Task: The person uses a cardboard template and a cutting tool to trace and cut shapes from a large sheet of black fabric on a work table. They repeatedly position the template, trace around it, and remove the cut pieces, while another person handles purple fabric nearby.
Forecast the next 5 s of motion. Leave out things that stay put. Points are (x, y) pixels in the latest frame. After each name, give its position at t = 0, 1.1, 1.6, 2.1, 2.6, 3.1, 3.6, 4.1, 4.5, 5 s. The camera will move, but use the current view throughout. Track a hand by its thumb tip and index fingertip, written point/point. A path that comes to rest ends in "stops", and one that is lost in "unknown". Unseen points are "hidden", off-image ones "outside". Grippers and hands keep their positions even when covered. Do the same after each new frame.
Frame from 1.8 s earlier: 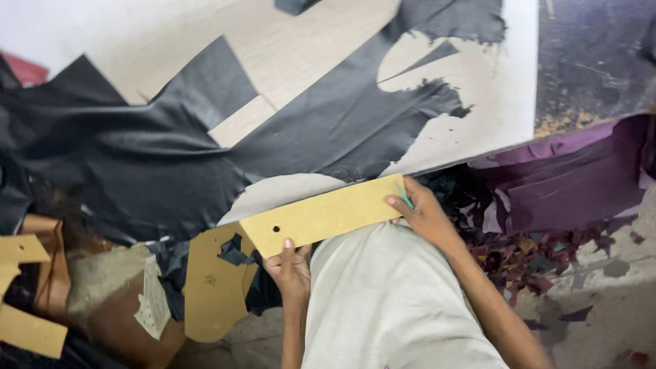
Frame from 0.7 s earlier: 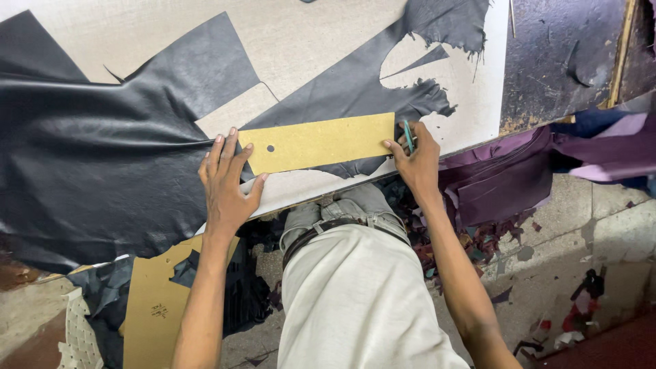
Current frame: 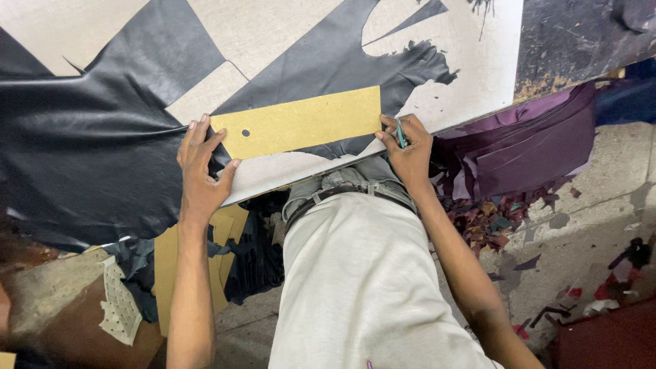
teal cutting knife: (400, 133) (407, 126) (297, 120) (350, 99) (401, 79) (380, 94) (389, 158) (303, 142) (222, 127) (267, 175)
long yellow cardboard template with hole: (297, 122) (297, 121) (305, 119) (322, 118) (302, 122) (291, 125) (294, 124) (302, 114) (317, 113) (316, 115)
left hand: (238, 162)/(224, 133) (236, 164)/(225, 134) (321, 166)/(294, 124) (333, 167)/(305, 131) (314, 154)/(304, 123) (358, 136)/(368, 91) (355, 137)/(358, 94) (275, 116)/(249, 104) (285, 112)/(270, 104) (287, 107)/(281, 104)
right hand: (378, 134)/(385, 127) (401, 126)/(402, 110) (315, 129)/(302, 109) (259, 130)/(238, 106) (426, 90)/(408, 69) (382, 106)/(383, 88) (398, 161)/(395, 152) (324, 171)/(315, 154) (227, 136)/(219, 116) (274, 180)/(261, 160)

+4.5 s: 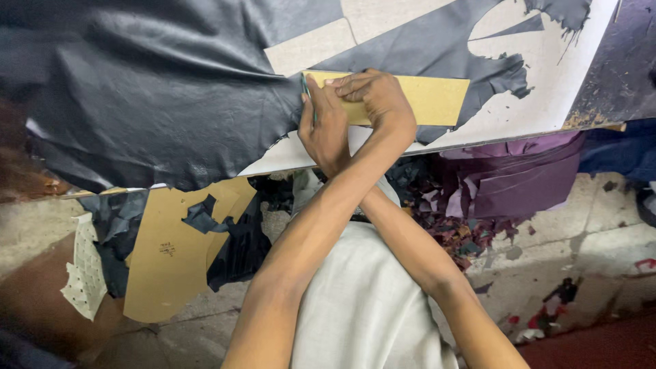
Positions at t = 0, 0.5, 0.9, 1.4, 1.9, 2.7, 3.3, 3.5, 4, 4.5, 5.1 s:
teal cutting knife: (305, 88) (327, 150) (369, 140) (422, 126) (478, 113) (445, 65) (445, 94) (481, 97) (488, 175) (443, 179) (499, 113)
long yellow cardboard template with hole: (387, 99) (397, 101) (395, 98) (359, 105) (351, 101) (171, 274) hidden hidden hidden hidden (177, 230)
black leather strip: hidden hidden hidden hidden (397, 113) (375, 87) (357, 98) (392, 101) (415, 96) (415, 96) (416, 102)
black leather strip: hidden hidden hidden hidden hidden hidden outside outside (479, 96) (383, 164) (411, 98)
left hand: (355, 91)/(343, 79) (361, 87)/(357, 82) (362, 81)/(349, 77) (342, 77)/(338, 79) (350, 120)/(340, 94) (197, 282)/(197, 280) (275, 62)/(277, 49) outside (420, 132)/(434, 125) (339, 154)/(334, 138) (346, 106)/(330, 93)
right hand: (307, 98)/(306, 75) (330, 156)/(326, 133) (340, 138)/(322, 114) (436, 149)/(416, 125) (488, 124)/(481, 108) (426, 94)/(451, 78) (424, 106)/(443, 97) (464, 101)/(480, 91) (439, 178)/(484, 139) (423, 189)/(434, 177) (493, 110)/(490, 87)

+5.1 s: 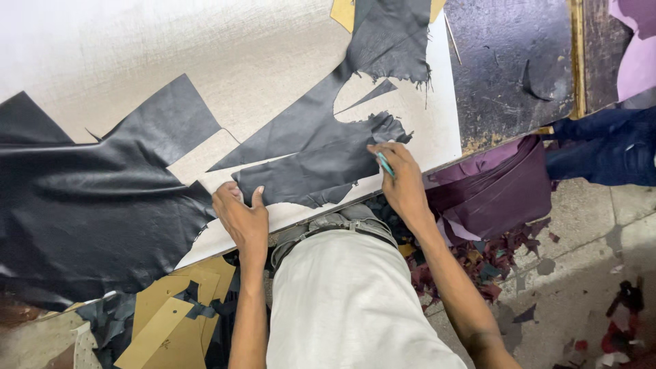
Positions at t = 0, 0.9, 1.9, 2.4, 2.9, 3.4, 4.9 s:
teal cutting knife: (385, 165) outside (346, 130) (352, 129) (386, 110) outside (371, 143)
tapered yellow cardboard template: (343, 13) (343, 13) (343, 13) (343, 13) (343, 13) outside (304, 131)
small jagged black leather scrap: hidden hidden (383, 132) (383, 132) (367, 142) (376, 138) (376, 138)
left hand: (259, 190)/(239, 184) (309, 215)/(294, 203) (313, 168)/(313, 139) (338, 158)/(342, 128) (332, 159)/(327, 128) (262, 172)/(244, 150) (267, 166)/(266, 157)
right hand: (381, 164)/(367, 146) outside (349, 158)/(357, 125) (353, 153)/(364, 123) (381, 118)/(380, 103) outside (355, 146)/(359, 133)

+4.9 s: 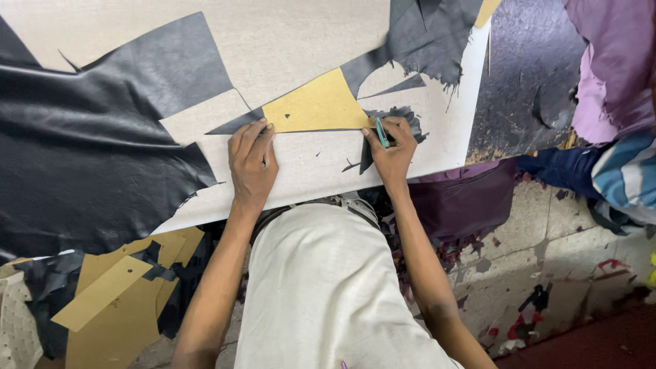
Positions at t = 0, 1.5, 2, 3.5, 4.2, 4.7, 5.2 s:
teal cutting knife: (381, 133) (348, 81) (345, 89) (389, 155) (269, 123) (276, 150) hidden
tapered yellow cardboard template: (318, 107) (309, 120) (316, 130) (305, 114) (331, 119) (338, 127) (346, 121)
left hand: (270, 136)/(272, 127) (351, 168)/(332, 127) (356, 175)/(338, 138) (331, 168)/(333, 119) (285, 99)/(347, 96) (314, 104)/(350, 102) (310, 104)/(355, 100)
right hand: (364, 133)/(372, 121) (305, 114)/(280, 93) (302, 126)/(279, 108) (394, 166)/(392, 150) (270, 133)/(271, 114) (276, 163)/(278, 142) (303, 161)/(281, 139)

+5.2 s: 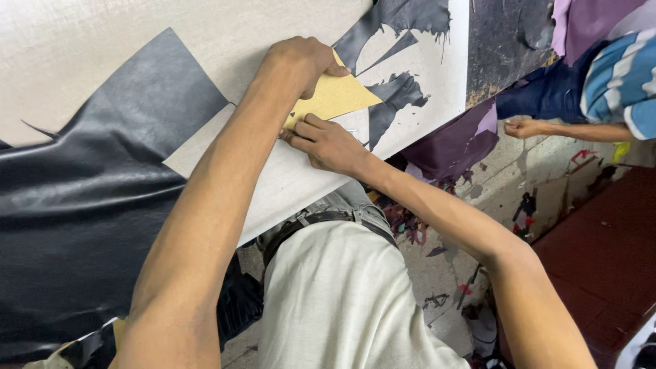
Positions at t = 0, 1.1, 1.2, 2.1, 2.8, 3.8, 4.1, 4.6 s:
teal cutting knife: hidden (428, 127) (416, 100) outside (349, 118) outside (410, 4) (439, 128)
tapered yellow cardboard template: (336, 95) (338, 142) (339, 154) (334, 162) (334, 162) (350, 151) (353, 157) (418, 121)
tapered black leather piece: hidden (302, 93) (302, 93) (314, 99) (254, 121) outside outside hidden
tapered dark leather piece: hidden hidden hidden outside (293, 120) outside outside hidden
left hand: (297, 88)/(340, 71) (345, 170)/(344, 141) (343, 176)/(344, 157) (307, 105)/(292, 88) (270, 160)/(268, 152) (335, 175)/(314, 151) (329, 171)/(320, 158) (391, 115)/(389, 101)
right hand: (308, 151)/(282, 135) (436, 130)/(430, 124) (424, 113)/(420, 106) outside (345, 114)/(332, 106) outside (392, 9)/(385, 6) (426, 125)/(427, 127)

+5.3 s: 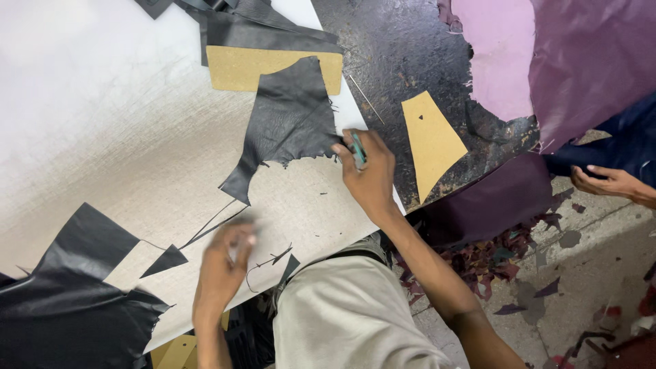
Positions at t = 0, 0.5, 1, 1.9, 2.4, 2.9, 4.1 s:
teal cutting knife: (358, 150) (339, 173) (342, 182) (314, 142) (254, 203) (304, 206) hidden
ragged black leather remnant: (289, 121) (285, 163) (286, 186) (278, 197) (283, 186) (275, 189) outside
left hand: (249, 239)/(250, 227) (256, 202)/(244, 213) (251, 217)/(246, 215) (246, 218)/(244, 227) (244, 212)/(246, 221) (195, 237)/(200, 246) (289, 258)/(285, 257)
right hand: (338, 148)/(349, 136) (316, 180)/(330, 175) (320, 187)/(330, 185) (307, 143)/(312, 130) (264, 209)/(251, 196) (311, 211)/(304, 196) outside

